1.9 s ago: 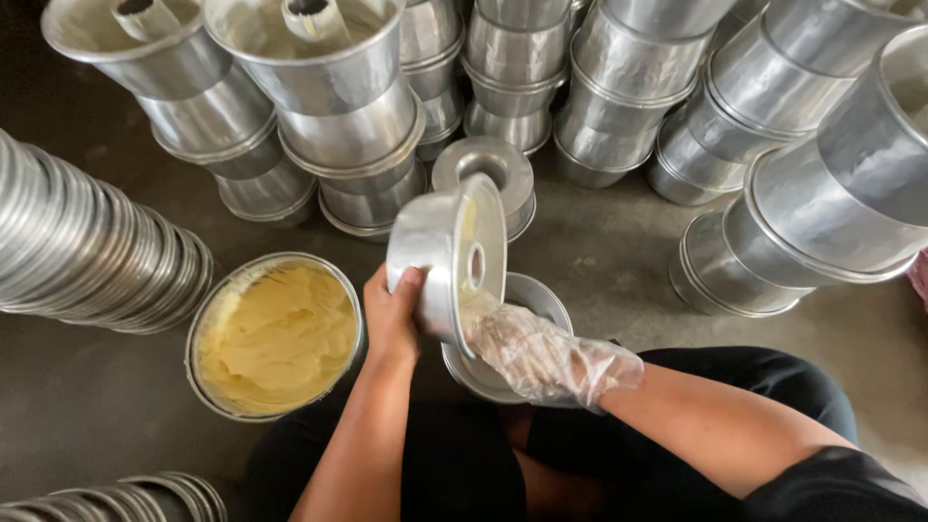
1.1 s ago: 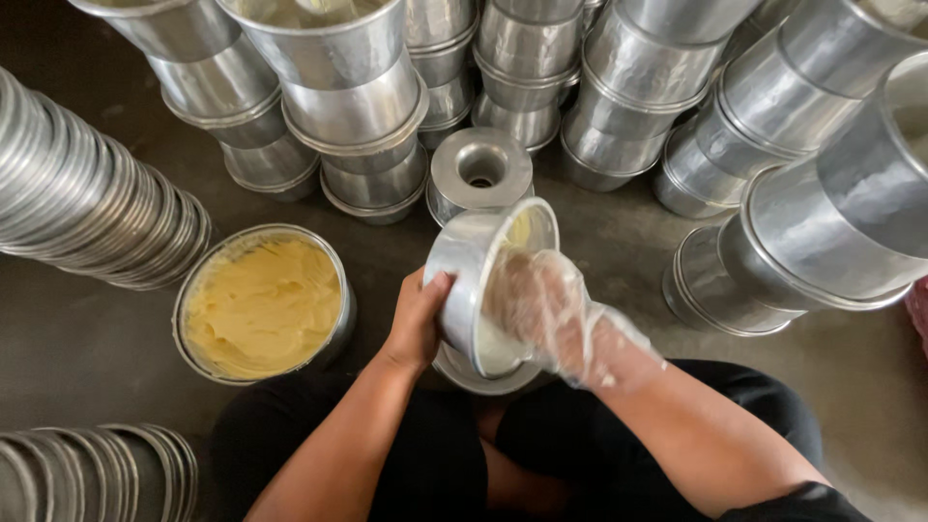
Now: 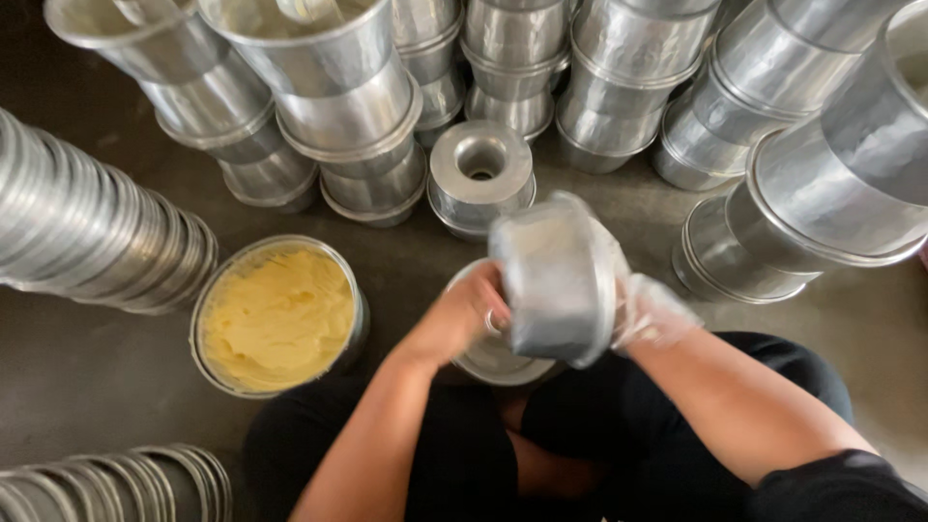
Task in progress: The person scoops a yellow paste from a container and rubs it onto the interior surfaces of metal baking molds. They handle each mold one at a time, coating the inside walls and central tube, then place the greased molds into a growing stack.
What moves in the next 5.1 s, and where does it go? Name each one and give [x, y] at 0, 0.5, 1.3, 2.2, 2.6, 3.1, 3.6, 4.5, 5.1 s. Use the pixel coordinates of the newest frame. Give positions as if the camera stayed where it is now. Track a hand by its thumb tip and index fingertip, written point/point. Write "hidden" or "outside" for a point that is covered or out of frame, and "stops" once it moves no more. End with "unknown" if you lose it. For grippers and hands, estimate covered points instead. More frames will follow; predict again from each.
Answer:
aluminum tube cake mold: [554, 278] [540, 270] [488, 261] [432, 216] [402, 209] [460, 262] [374, 214] [422, 260] [466, 264]
left hand: [487, 283]/[517, 267] [507, 337]/[510, 288] [417, 233]/[460, 230] [337, 219]/[394, 200] [289, 203]/[357, 178] [392, 225]/[430, 232] [301, 221]/[351, 202] [348, 201]/[400, 206] [431, 251]/[457, 250]
right hand: [528, 272]/[505, 259] [511, 270]/[490, 260] [467, 248]/[459, 235] [403, 296]/[387, 286] [431, 259]/[416, 247] [471, 270]/[459, 259] [430, 269]/[413, 260] [469, 239]/[451, 228] [504, 265]/[490, 243]

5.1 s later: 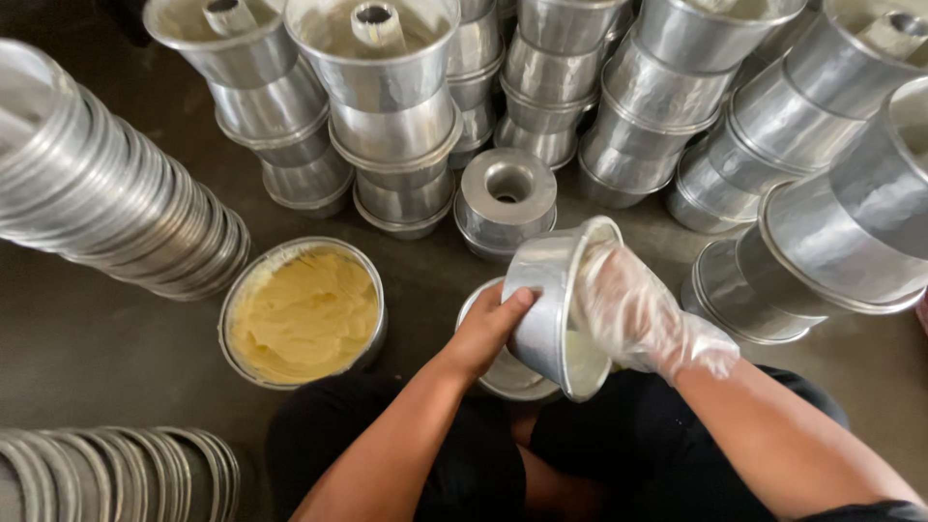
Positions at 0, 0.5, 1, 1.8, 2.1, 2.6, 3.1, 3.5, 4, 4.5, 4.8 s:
aluminum tube cake mold: [560, 307] [512, 250] [519, 245] [517, 171] [529, 146] [514, 158] stops
aluminum tube cake mold: [505, 365] [505, 365] [505, 365] [505, 365] [505, 365] [505, 365] [505, 365] [505, 365] [505, 365] [511, 339] [550, 352]
left hand: [527, 292]/[540, 290] [462, 263]/[489, 248] [462, 252]/[498, 242] [471, 238]/[485, 234] [501, 298]/[473, 284] [485, 303]/[468, 293] [468, 301]/[467, 294] [470, 302]/[468, 288] [472, 295]/[474, 286] [472, 307]/[471, 302] [475, 316]/[477, 317]
right hand: [587, 308]/[572, 286] [532, 315]/[520, 301] [533, 259]/[524, 241] [568, 199]/[545, 175] [553, 172]/[538, 154] [531, 172]/[519, 156] [526, 150]/[518, 136] [525, 129]/[521, 115] [527, 116]/[524, 105] [547, 234]/[533, 228] [554, 287]/[546, 284]

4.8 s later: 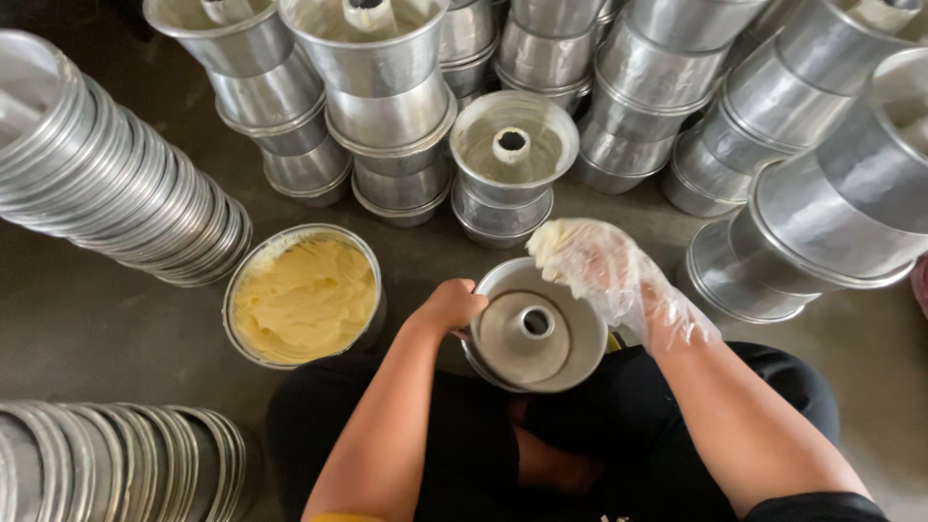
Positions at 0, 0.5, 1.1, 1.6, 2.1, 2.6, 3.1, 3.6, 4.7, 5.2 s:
aluminum tube cake mold: [536, 323] [538, 272] [273, 189] [211, 183] [230, 176] [286, 185] [474, 241] [494, 257] [452, 256] [477, 273]
left hand: [478, 303]/[479, 304] [482, 261]/[495, 270] [280, 242]/[259, 224] [252, 234]/[215, 223] [257, 233]/[232, 216] [236, 264]/[258, 226] [386, 259]/[426, 232] [422, 275]/[462, 253] [383, 262]/[420, 254] [403, 256]/[437, 247]
right hand: [549, 269]/[542, 266] [509, 284]/[505, 272] [292, 175]/[285, 146] [297, 242]/[276, 246] [310, 252]/[295, 257] [439, 223]/[430, 228] [482, 308]/[464, 295] [503, 291]/[477, 280] [468, 303]/[455, 306] [467, 329]/[453, 324]

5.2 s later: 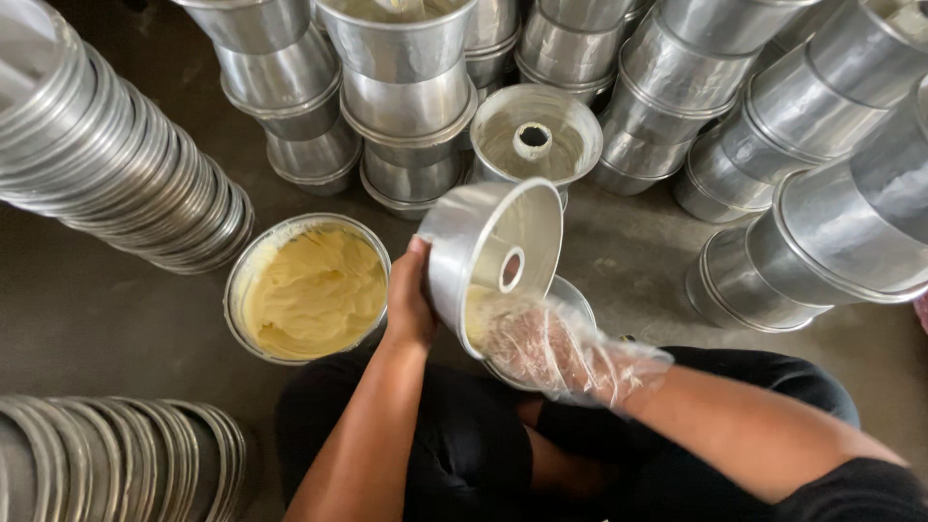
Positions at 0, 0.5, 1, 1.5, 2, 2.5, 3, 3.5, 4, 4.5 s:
aluminum tube cake mold: [490, 267] [510, 256] [498, 278] [527, 281] [525, 284] [523, 286] [508, 281] [538, 295] [527, 297] [533, 301]
left hand: [417, 246]/[451, 238] [437, 258]/[469, 219] [428, 244]/[451, 234] [452, 246]/[488, 243] [450, 253]/[486, 241] [452, 251]/[486, 248] [423, 239]/[474, 234] [502, 273]/[511, 265] [503, 270]/[521, 270] [506, 275]/[521, 284]
right hand: [485, 325]/[470, 320] [535, 287]/[510, 283] [521, 290]/[506, 258] [499, 346]/[482, 320] [556, 270]/[536, 242] [522, 356]/[503, 342] [527, 316]/[512, 290] [548, 271]/[524, 257] [536, 284]/[511, 276] [550, 270]/[515, 274]

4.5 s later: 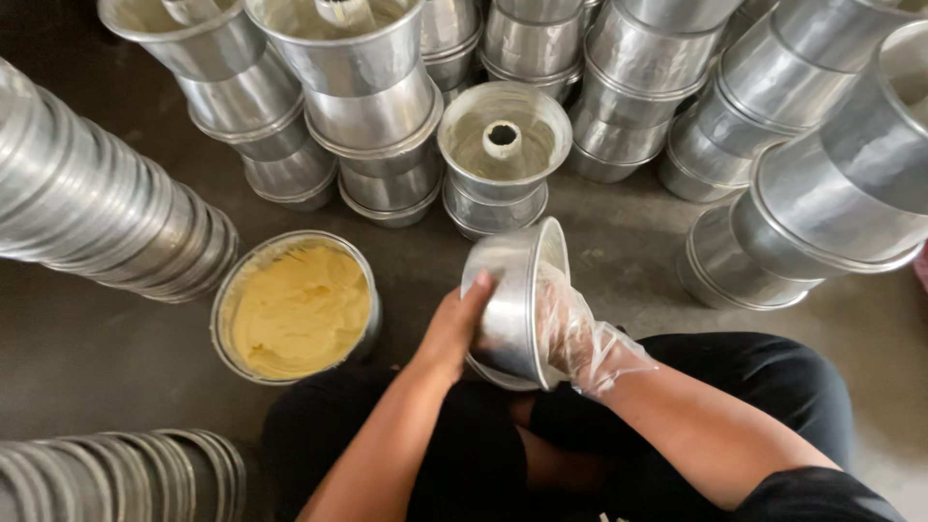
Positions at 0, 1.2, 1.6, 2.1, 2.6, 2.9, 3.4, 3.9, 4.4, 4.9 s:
aluminum tube cake mold: [515, 302] [497, 297] [488, 254] [489, 278] [532, 336] [507, 296] [510, 260] [548, 134] [516, 94] [513, 104]
left hand: [484, 279]/[503, 286] [416, 256]/[464, 251] [411, 267]/[450, 243] [403, 237]/[460, 239] [468, 265]/[508, 276] [439, 275]/[478, 267] [514, 321]/[482, 269] [571, 210]/[550, 122] [544, 142]/[538, 76] [546, 147]/[534, 82]
right hand: [526, 270]/[493, 277] [512, 270]/[499, 250] [476, 296]/[457, 300] [546, 228]/[530, 249] [535, 273]/[520, 286] [560, 269]/[536, 270] [564, 293]/[537, 268] [675, 150]/[652, 135] [625, 184]/[613, 165] [624, 186]/[611, 174]

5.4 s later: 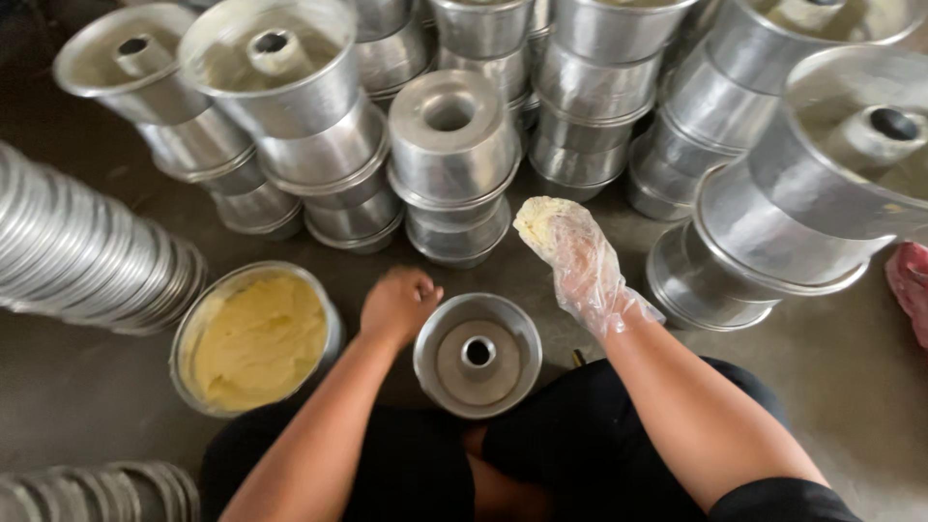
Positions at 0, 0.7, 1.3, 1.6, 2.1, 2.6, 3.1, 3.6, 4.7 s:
aluminum tube cake mold: [477, 355] [471, 342] [509, 351] [461, 352] [291, 263] [11, 265] [13, 271] [192, 249] [358, 300]
left hand: [441, 287]/[427, 278] [427, 312]/[425, 305] [456, 342]/[448, 310] [422, 290]/[463, 300] [315, 322]/[316, 265] [187, 277]/[129, 277] [153, 282]/[121, 276] [201, 315]/[216, 290] [322, 300]/[361, 293]
right hand: [555, 249]/[541, 218] [507, 285]/[491, 269] [488, 312]/[474, 296] [463, 353]/[451, 329] [327, 208]/[304, 212] [235, 260]/[229, 234] [325, 336]/[315, 335] [375, 235]/[361, 237] [405, 336]/[395, 314]

